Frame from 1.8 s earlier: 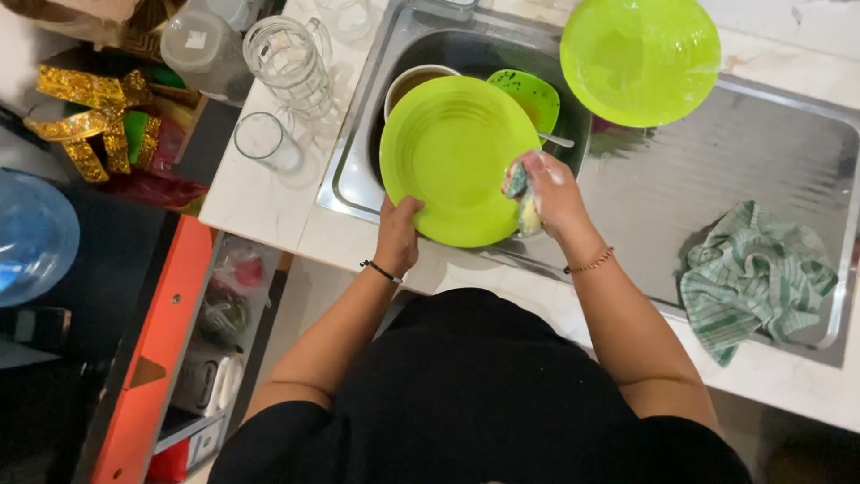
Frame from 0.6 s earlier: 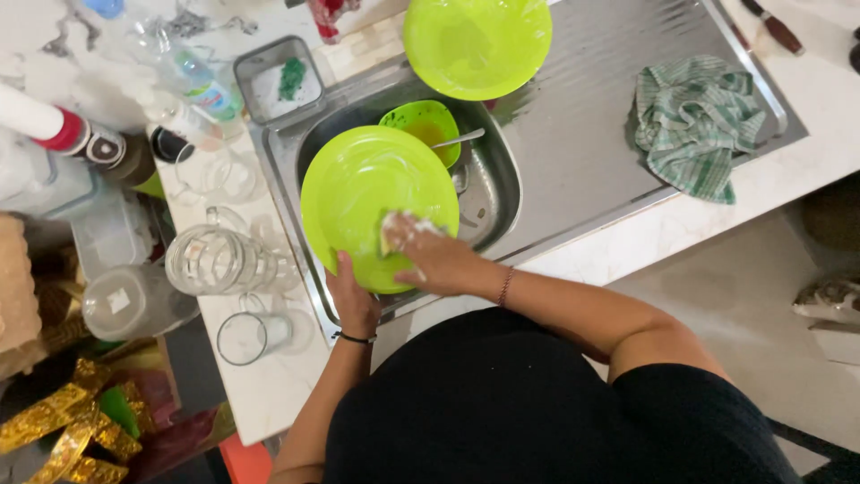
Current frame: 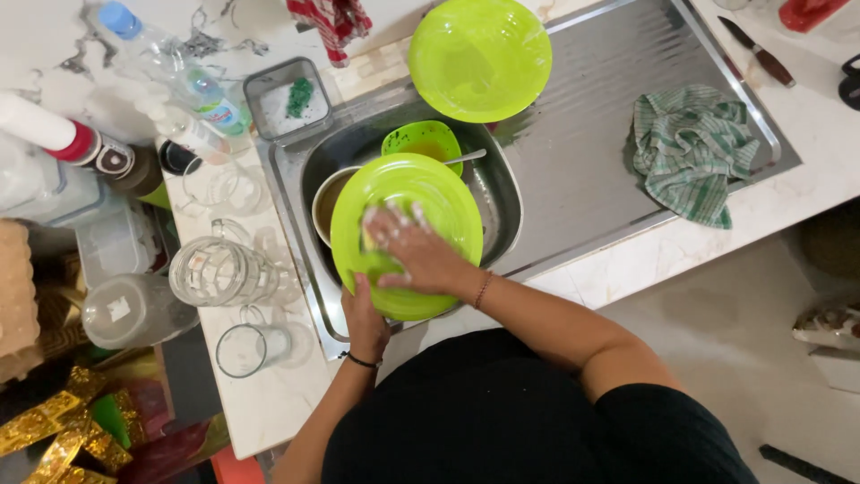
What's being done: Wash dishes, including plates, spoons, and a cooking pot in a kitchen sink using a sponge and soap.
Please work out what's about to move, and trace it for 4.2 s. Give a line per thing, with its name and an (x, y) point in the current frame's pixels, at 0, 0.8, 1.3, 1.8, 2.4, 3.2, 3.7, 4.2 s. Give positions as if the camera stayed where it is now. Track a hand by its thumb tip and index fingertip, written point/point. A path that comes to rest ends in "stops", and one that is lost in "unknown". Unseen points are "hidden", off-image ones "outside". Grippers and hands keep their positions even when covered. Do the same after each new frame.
lime green plate: (406, 235) (375, 198) (361, 200) (410, 213) (420, 222) (388, 208) (407, 219) (371, 206)
yellow and green sponge: (379, 229) (391, 263) (417, 213) (394, 179) (382, 174) (379, 228) (381, 200) (391, 242)
left hand: (358, 274)/(372, 262) (334, 254)/(341, 235) (324, 256)/(334, 238) (363, 255)/(373, 241) (379, 270)/(378, 247) (357, 264)/(358, 248) (354, 257)/(368, 241) (321, 256)/(337, 236)
right hand: (375, 286)/(368, 221) (394, 313)/(374, 249) (410, 273)/(405, 212) (382, 242)/(388, 169) (378, 233)/(360, 184) (385, 261)/(366, 218) (375, 238)/(368, 185) (384, 272)/(376, 213)

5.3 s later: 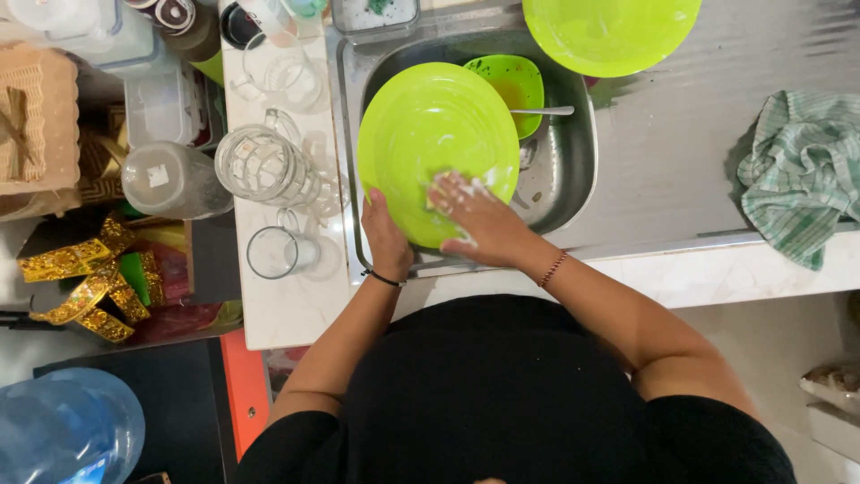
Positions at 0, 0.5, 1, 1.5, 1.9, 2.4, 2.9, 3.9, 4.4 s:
lime green plate: (438, 155) (471, 167) (435, 152) (481, 170) (476, 155) (460, 160) (427, 127) (427, 136) (446, 144)
yellow and green sponge: (445, 196) (415, 180) (449, 217) (589, 151) (443, 181) (482, 115) (477, 179) (495, 156) (439, 177)
left hand: (372, 189)/(395, 176) (393, 187)/(417, 171) (362, 174)/(388, 160) (402, 181)/(407, 170) (409, 174)/(425, 180) (401, 174)/(421, 185) (337, 161)/(369, 142) (339, 168)/(365, 144) (362, 170)/(390, 155)
right hand: (440, 248)/(430, 191) (415, 247)/(398, 169) (442, 259)/(432, 194) (545, 158)/(544, 142) (435, 208)/(435, 152) (452, 167)/(452, 113) (466, 224)/(460, 189) (470, 187)/(485, 140) (439, 223)/(429, 177)

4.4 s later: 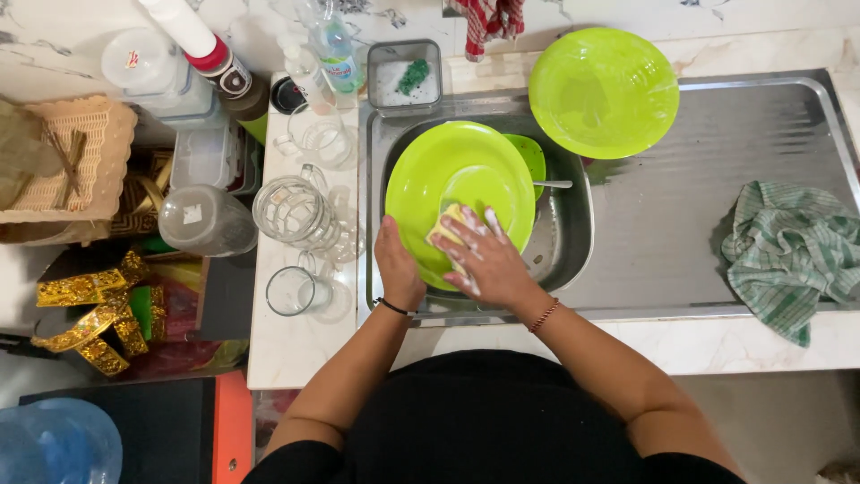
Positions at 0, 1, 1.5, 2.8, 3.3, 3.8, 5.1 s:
lime green plate: (460, 203) (461, 217) (484, 236) (620, 94) (594, 109) stops
yellow and green sponge: (453, 230) (490, 189) (470, 225) (571, 261) (566, 262) (576, 232) hidden
metal spoon: (548, 184) (548, 184) (548, 184) (548, 184) (548, 184) (548, 184) (499, 197)
left hand: (385, 218)/(410, 207) (405, 239)/(422, 232) (429, 257)/(453, 254) (620, 158)/(630, 154) (626, 175)/(656, 125) (427, 213)/(411, 197) (418, 281)/(432, 275)
right hand: (450, 271)/(444, 229) (469, 211)/(475, 167) (462, 266)/(447, 231) (582, 247)/(557, 239) (580, 246)/(556, 242) (573, 219)/(570, 216) (540, 221)/(547, 214)

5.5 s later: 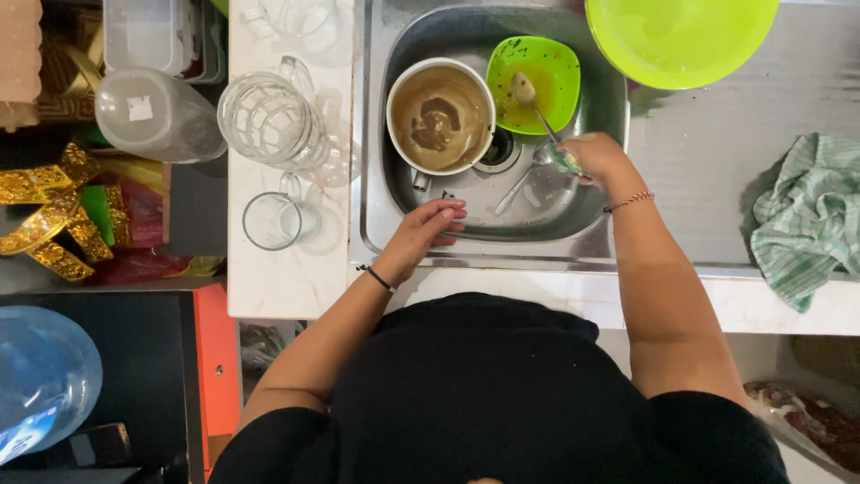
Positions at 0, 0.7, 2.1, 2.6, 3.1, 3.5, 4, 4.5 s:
yellow and green sponge: (570, 161) (521, 222) (541, 159) (510, 187) (499, 183) (501, 178) (509, 191) (510, 169)
metal spoon: (540, 116) (517, 139) (537, 188) (517, 200) (526, 188) (534, 178) (544, 166) (524, 185)
left hand: (451, 212)/(464, 206) (496, 161)/(509, 166) (502, 197)/(501, 197) (493, 198)/(493, 199) (498, 203)/(498, 201) (499, 203)/(499, 201) (493, 188)/(497, 197) (498, 177)/(484, 188)
right hand: (562, 144)/(561, 152) (510, 214)/(514, 214) (529, 149)/(543, 146) (494, 185)/(514, 179) (487, 178)/(505, 180) (487, 174)/(511, 177) (521, 152)/(507, 156) (503, 178)/(508, 177)

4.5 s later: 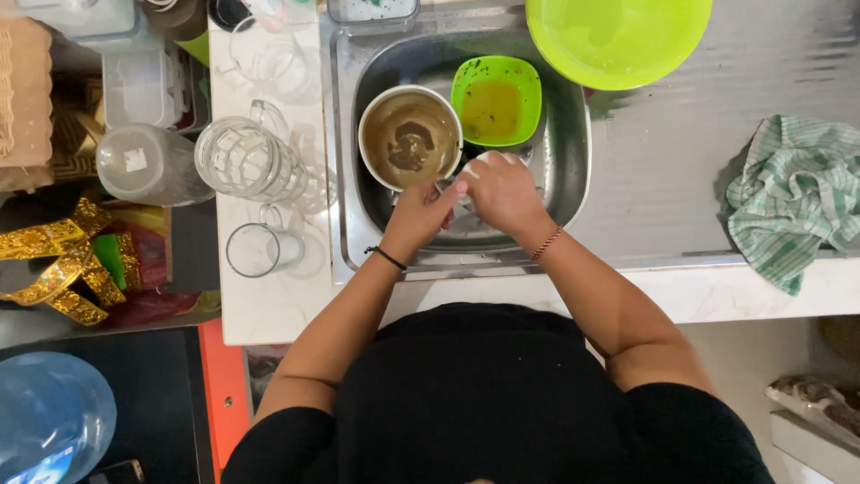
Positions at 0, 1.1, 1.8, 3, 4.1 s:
yellow and green sponge: (470, 177) (490, 172) (513, 161) (530, 211) (660, 130)
metal spoon: (458, 186) (448, 172) (433, 145) (488, 133) (639, 58)
metal spoon: (482, 189) (482, 189) (482, 189) (482, 189) (539, 172)
left hand: (461, 186)/(452, 198) (412, 165)/(414, 169) (432, 176)/(435, 196) (496, 175)/(504, 159) (503, 185)/(500, 191)
right hand: (465, 187)/(469, 185) (477, 165)/(493, 165) (494, 157)/(504, 151) (508, 193)/(504, 194) (662, 95)/(641, 98)

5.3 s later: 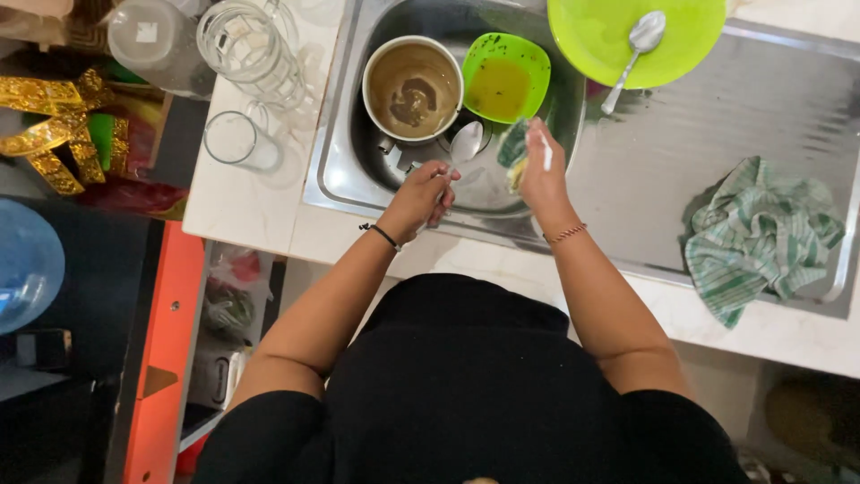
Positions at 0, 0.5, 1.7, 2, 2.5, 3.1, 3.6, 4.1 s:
yellow and green sponge: (516, 152) (444, 171) (451, 142) (484, 128) (484, 139) (488, 156) (492, 163) (508, 180)
metal spoon: (454, 161) (440, 156) (437, 162) (466, 153) (473, 160) (487, 138) (470, 140) (459, 131)
left hand: (448, 176)/(456, 179) (429, 182)/(436, 191) (447, 164)/(446, 160) (453, 167)/(453, 166) (457, 171)/(458, 176) (466, 143)/(452, 143) (453, 117)/(443, 129) (431, 92)/(440, 101)
right hand: (533, 133)/(522, 125) (443, 183)/(434, 171) (444, 145)/(454, 138) (477, 130)/(486, 113) (493, 114)/(489, 118) (477, 146)/(491, 147) (486, 165)/(498, 149) (481, 179)/(487, 166)

